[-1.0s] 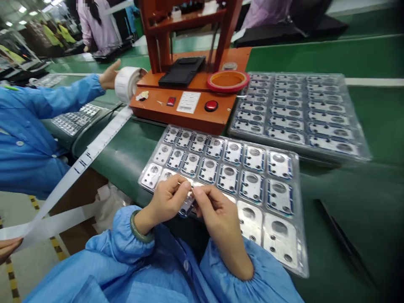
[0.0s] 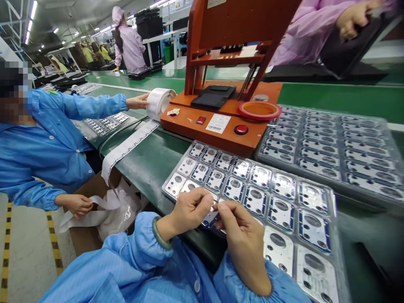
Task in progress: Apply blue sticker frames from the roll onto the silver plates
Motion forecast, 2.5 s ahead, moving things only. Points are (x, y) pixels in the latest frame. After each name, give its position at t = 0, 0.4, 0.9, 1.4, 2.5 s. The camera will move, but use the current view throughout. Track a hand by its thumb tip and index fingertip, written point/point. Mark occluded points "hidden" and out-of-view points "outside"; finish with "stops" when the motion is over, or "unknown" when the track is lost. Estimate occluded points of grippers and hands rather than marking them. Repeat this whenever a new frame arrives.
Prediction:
silver plate with blue sticker frame: (210, 213) (204, 212) (196, 191) (195, 193) (187, 168)
left hand: (211, 196)/(210, 206) (208, 194)/(207, 204) (192, 178)/(195, 187) (191, 180)/(193, 187) (181, 173)/(185, 170)
right hand: (218, 203)/(213, 213) (217, 204)/(210, 210) (199, 210)/(198, 207) (198, 211)/(198, 214) (207, 214)/(196, 208)

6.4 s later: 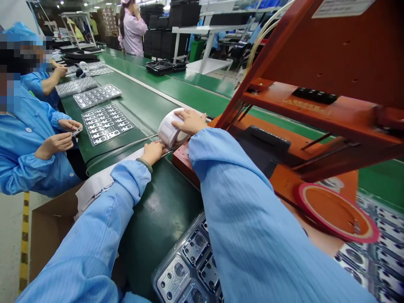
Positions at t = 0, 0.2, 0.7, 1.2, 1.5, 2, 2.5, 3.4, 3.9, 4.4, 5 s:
left hand: (167, 154)/(164, 148) (167, 152)/(164, 149) (168, 152)/(164, 146) (167, 153)/(163, 142) (164, 153)/(163, 144) (169, 149)/(166, 148) (168, 145)/(166, 146) (142, 123)/(147, 125) outside (23, 208)/(29, 202) (96, 183)/(97, 181)
right hand: (172, 122)/(174, 114) (172, 123)/(174, 114) (173, 122)/(175, 113) (175, 119)/(178, 111) (175, 119)/(178, 111) (175, 119)/(178, 111) (171, 124)/(178, 112) (170, 128)/(176, 115) (168, 118)/(178, 105) (166, 182)/(160, 161) unknown

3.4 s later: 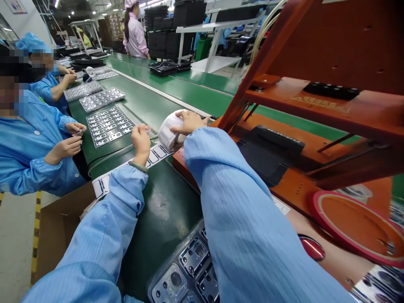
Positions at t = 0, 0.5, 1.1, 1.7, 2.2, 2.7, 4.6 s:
blue sticker frame: hidden hidden (98, 187) (97, 185) (92, 186) (94, 212) (132, 278)
left hand: (141, 125)/(147, 127) outside (30, 207)/(35, 201) (98, 184)/(100, 182) (93, 186)/(91, 183) (97, 209)/(94, 209) (139, 281)/(142, 249)
right hand: (171, 129)/(177, 116) (167, 120)/(177, 106) (162, 186)/(156, 164) unknown

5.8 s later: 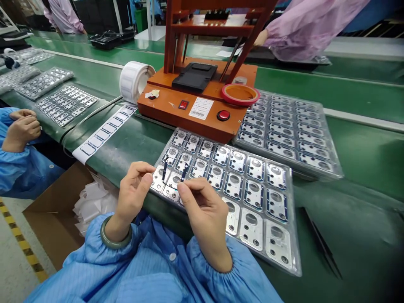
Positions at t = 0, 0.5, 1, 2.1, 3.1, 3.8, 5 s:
blue sticker frame: (173, 177) (164, 178) (164, 179) (159, 175) stops
left hand: (148, 174)/(153, 170) (151, 177)/(153, 182) (154, 178)/(154, 183) (152, 179)/(152, 182) stops
right hand: (180, 184)/(179, 192) (172, 187)/(170, 192) (172, 186)/(168, 189) (163, 183)/(160, 189) (162, 183)/(160, 189) (162, 183)/(160, 188) (159, 186)/(161, 188)

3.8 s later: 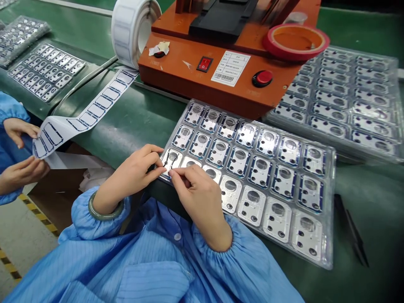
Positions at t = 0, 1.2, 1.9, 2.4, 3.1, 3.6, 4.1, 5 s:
silver plate: (170, 162) (169, 161) (174, 171) (196, 173) (196, 171) (196, 174) (198, 175) (190, 178)
blue sticker frame: (169, 162) (169, 163) (176, 175) (199, 178) (199, 176) (198, 179) (200, 181) (193, 182)
left hand: (162, 169)/(161, 170) (161, 169)/(157, 170) (165, 181)/(163, 180) (173, 185)/(179, 169) (190, 185)/(186, 179) (186, 185)/(186, 183) (190, 189)/(187, 173) (183, 178)/(184, 172)
right hand: (174, 171)/(171, 176) (170, 174)/(171, 176) (192, 189)/(185, 187) (208, 190)/(210, 189) (204, 190)/(205, 190) (205, 194)/(205, 196) (207, 196)/(205, 198) (200, 199)/(198, 201)

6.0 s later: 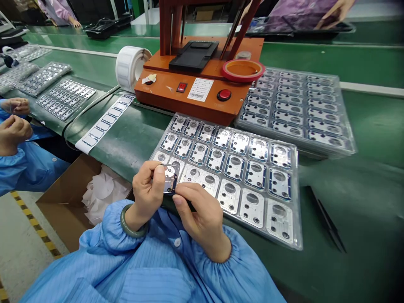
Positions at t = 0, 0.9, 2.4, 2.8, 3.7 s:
silver plate: (168, 178) (168, 185) (212, 200) (230, 214) (233, 219)
blue sticker frame: (169, 181) (168, 188) (214, 203) (230, 218) (233, 223)
left hand: (159, 167)/(165, 171) (160, 167)/(168, 170) (203, 179)/(205, 187) (220, 191)/(220, 199) (228, 199)/(231, 207)
right hand: (176, 195)/(172, 194) (169, 203)/(172, 194) (223, 199)/(217, 205) (243, 203)/(237, 213) (239, 200)/(241, 220)

